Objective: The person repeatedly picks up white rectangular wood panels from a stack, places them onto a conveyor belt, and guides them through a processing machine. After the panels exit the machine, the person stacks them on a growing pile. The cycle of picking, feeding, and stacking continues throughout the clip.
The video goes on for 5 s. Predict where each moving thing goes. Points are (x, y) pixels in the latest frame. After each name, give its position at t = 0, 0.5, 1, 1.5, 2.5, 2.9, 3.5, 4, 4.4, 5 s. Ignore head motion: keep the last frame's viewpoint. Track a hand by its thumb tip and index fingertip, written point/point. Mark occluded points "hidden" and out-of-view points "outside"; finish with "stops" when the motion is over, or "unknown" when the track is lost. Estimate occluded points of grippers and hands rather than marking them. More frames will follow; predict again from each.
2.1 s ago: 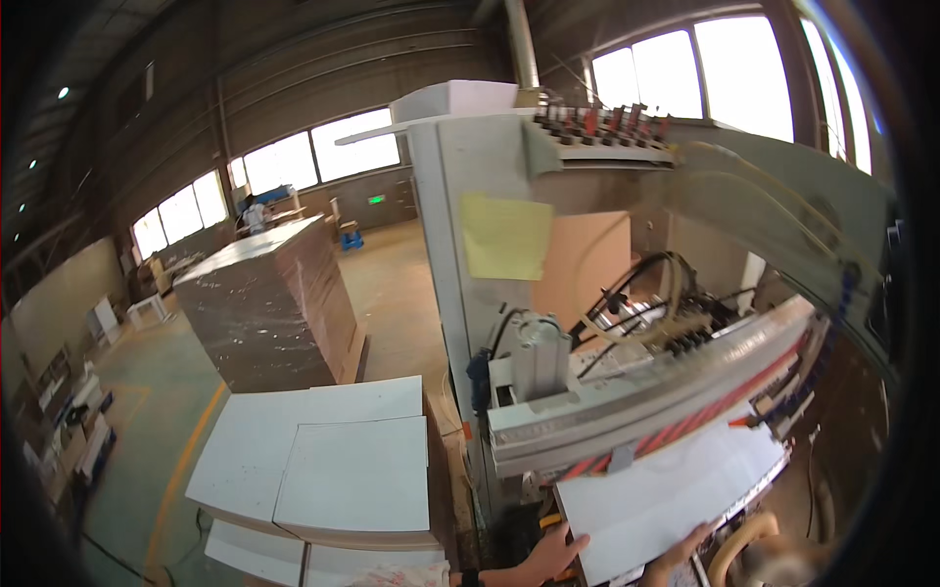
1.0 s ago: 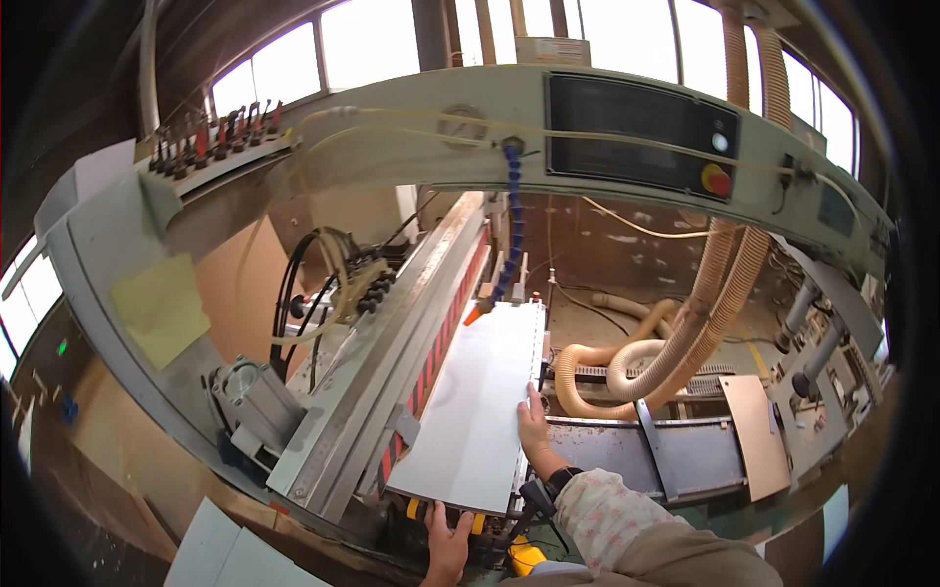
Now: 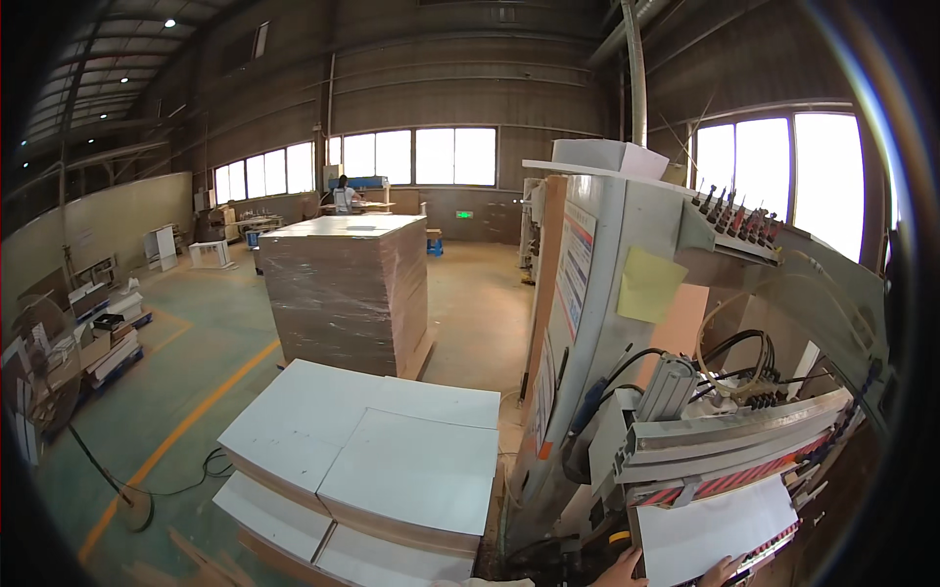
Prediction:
white wood panel: (715, 528) (711, 530) (714, 533) (722, 517) (730, 518) (740, 509) (746, 496) (750, 487) (754, 490) (762, 516)
left hand: (647, 583)/(646, 539) (644, 578)/(640, 541) (642, 574)/(641, 547) (699, 572)/(698, 552) (705, 563)/(720, 559) (723, 545)/(738, 543) (737, 522)/(758, 519) (733, 526)/(735, 529) (737, 525)/(740, 530) (704, 565)/(732, 556)
right hand: (730, 556)/(744, 551) (730, 554)/(743, 551) outside/(735, 583) outside (677, 586)/(670, 581) (689, 581)/(682, 576) (736, 546)/(725, 545) (739, 547)/(729, 539) (731, 537)/(719, 537) unknown

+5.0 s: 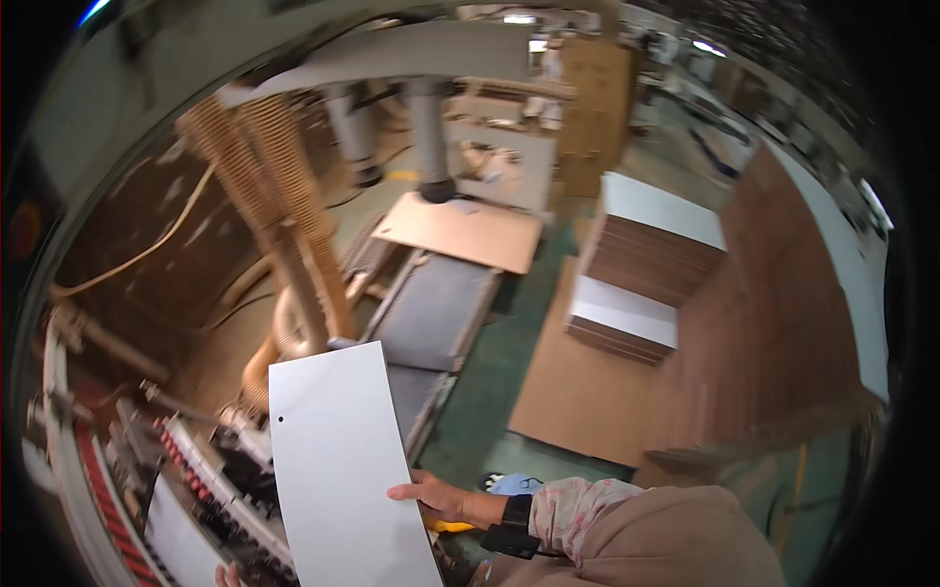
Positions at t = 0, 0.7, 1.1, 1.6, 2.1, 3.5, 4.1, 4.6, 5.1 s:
bunch of white wood panels: (342, 467) (581, 343) (616, 307) (622, 314) (627, 322) hidden hidden hidden hidden
white wood panel: (179, 540) hidden hidden hidden hidden outside stops
left hand: outside/(233, 565) (464, 429)/(462, 434) (552, 313)/(550, 319) (559, 326)/(553, 330) (576, 321)/(569, 327) outside (625, 577)/(625, 569) outside outside
right hand: (393, 491)/(382, 483) (600, 378)/(597, 369) (628, 342)/(627, 341) (634, 339)/(628, 340) (612, 314)/(610, 318) (492, 562)/(471, 562) (511, 575)/(500, 568) outside outside

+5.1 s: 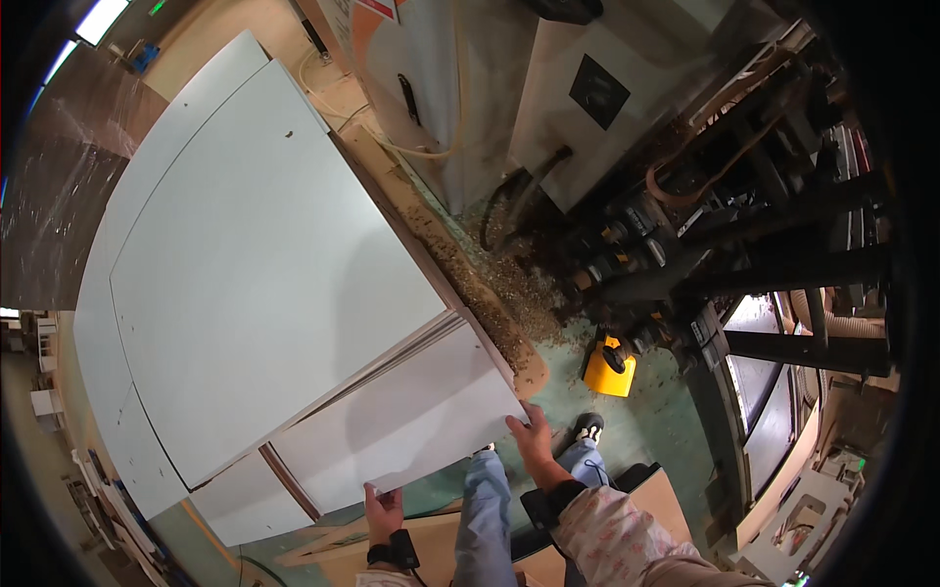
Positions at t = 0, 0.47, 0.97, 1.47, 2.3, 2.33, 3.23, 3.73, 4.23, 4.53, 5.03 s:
bunch of white wood panels: (399, 421) (400, 429) (400, 428) (405, 438) (669, 498) (715, 501) hidden hidden hidden (837, 106) hidden
left hand: (364, 485)/(377, 479) (352, 495)/(364, 488) (355, 498)/(367, 493) (353, 504)/(368, 496) (341, 559)/(336, 531) (335, 579)/(325, 545) unknown
right hand: (508, 418)/(521, 401) (519, 427)/(518, 417) (520, 427)/(526, 407) (528, 440)/(540, 425) (785, 579)/(798, 525) unknown

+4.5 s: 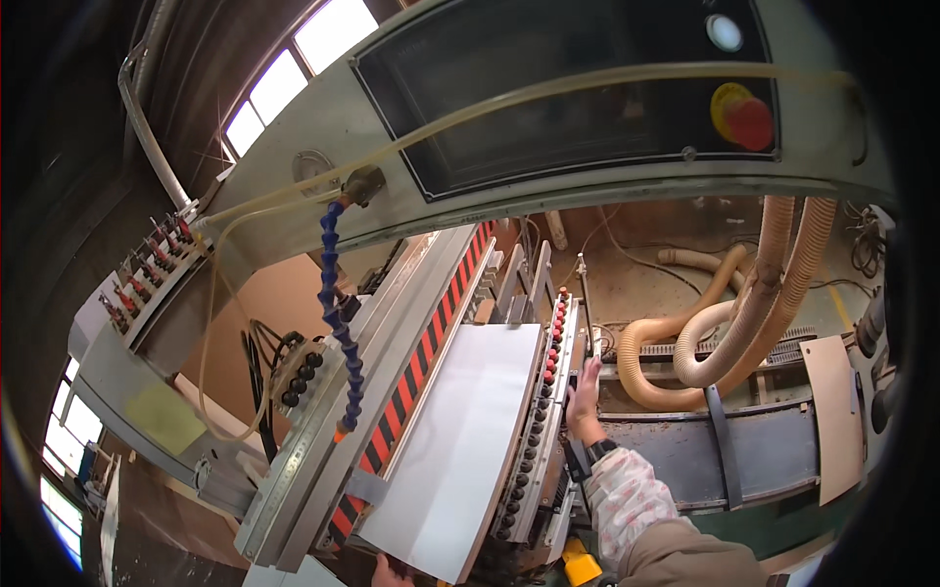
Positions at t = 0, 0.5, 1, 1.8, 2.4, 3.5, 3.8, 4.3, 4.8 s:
bunch of white wood panels: (455, 443) (468, 443) (454, 444) (452, 460) (449, 467) hidden hidden hidden (492, 440)
white wood panel: hidden hidden hidden hidden hidden (452, 422) (449, 415) (451, 429) (397, 412)
left hand: (381, 556)/(392, 551) (391, 555)/(399, 550) (412, 563)/(401, 550) (446, 568)/(418, 546) outside/(441, 572) (476, 534)/(452, 520) (490, 495)/(459, 483) (492, 482)/(477, 470) (439, 458)/(427, 450)
right hand: (591, 360)/(584, 352) (558, 345)/(555, 337) (499, 448)/(519, 419) (510, 434)/(526, 409) (519, 421)/(534, 398) (689, 518)/(684, 514) (670, 528)/(664, 522) (619, 542)/(612, 535) (537, 465)/(522, 466)

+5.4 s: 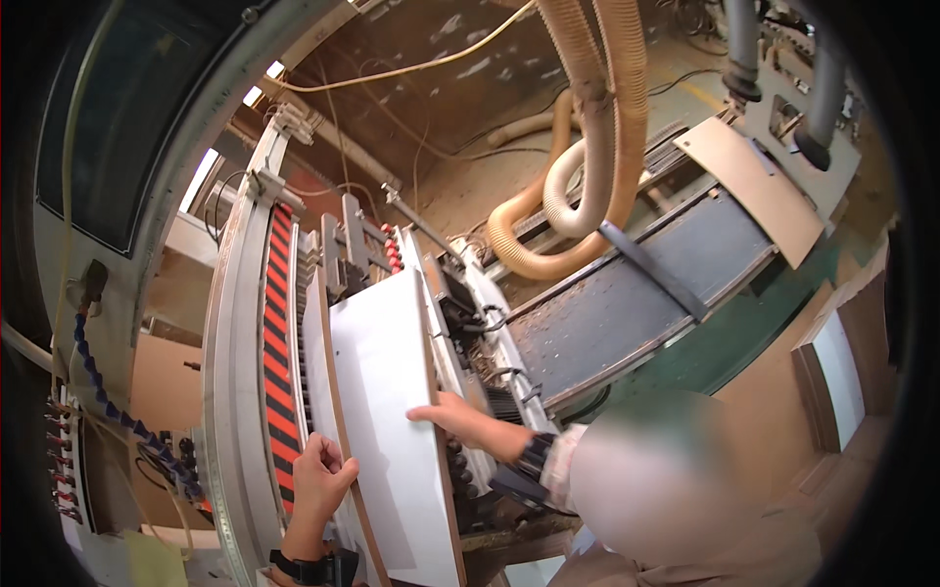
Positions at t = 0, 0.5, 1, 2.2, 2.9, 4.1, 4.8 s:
bunch of white wood panels: (394, 418) (700, 390) (809, 382) (837, 372) hidden hidden hidden
white wood panel: (326, 411) (362, 342) hidden hidden (383, 452) stops
left hand: (351, 463)/(333, 463) (405, 445)/(384, 440) (736, 411)/(726, 414) (800, 349)/(788, 337) (645, 506)/(638, 505) outside outside
right hand: (413, 416)/(413, 415) (699, 434)/(690, 415) (804, 417)/(803, 412) (837, 404)/(825, 408) (757, 424)/(746, 431) outside outside/(485, 586)

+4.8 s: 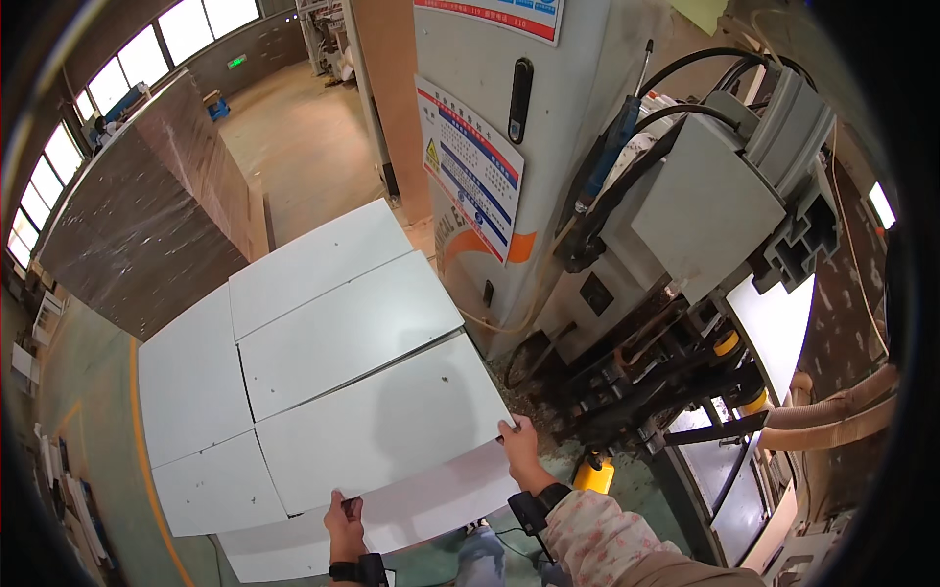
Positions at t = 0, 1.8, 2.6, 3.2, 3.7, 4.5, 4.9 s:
bunch of white wood panels: (385, 426) (396, 443) (723, 445) (781, 310) (772, 281) (768, 285) (772, 289)
left hand: (333, 493)/(342, 496) (359, 526)/(346, 512) (604, 490)/(584, 477) (723, 410)/(697, 415) (728, 353)/(721, 360) (738, 362)/(722, 348) (753, 360)/(741, 344)
right hand: (500, 424)/(508, 416) (487, 453)/(479, 446) (771, 485)/(766, 465) (786, 339)/(787, 341) (786, 294)/(785, 303) (787, 314)/(781, 313) (790, 316)/(783, 313)

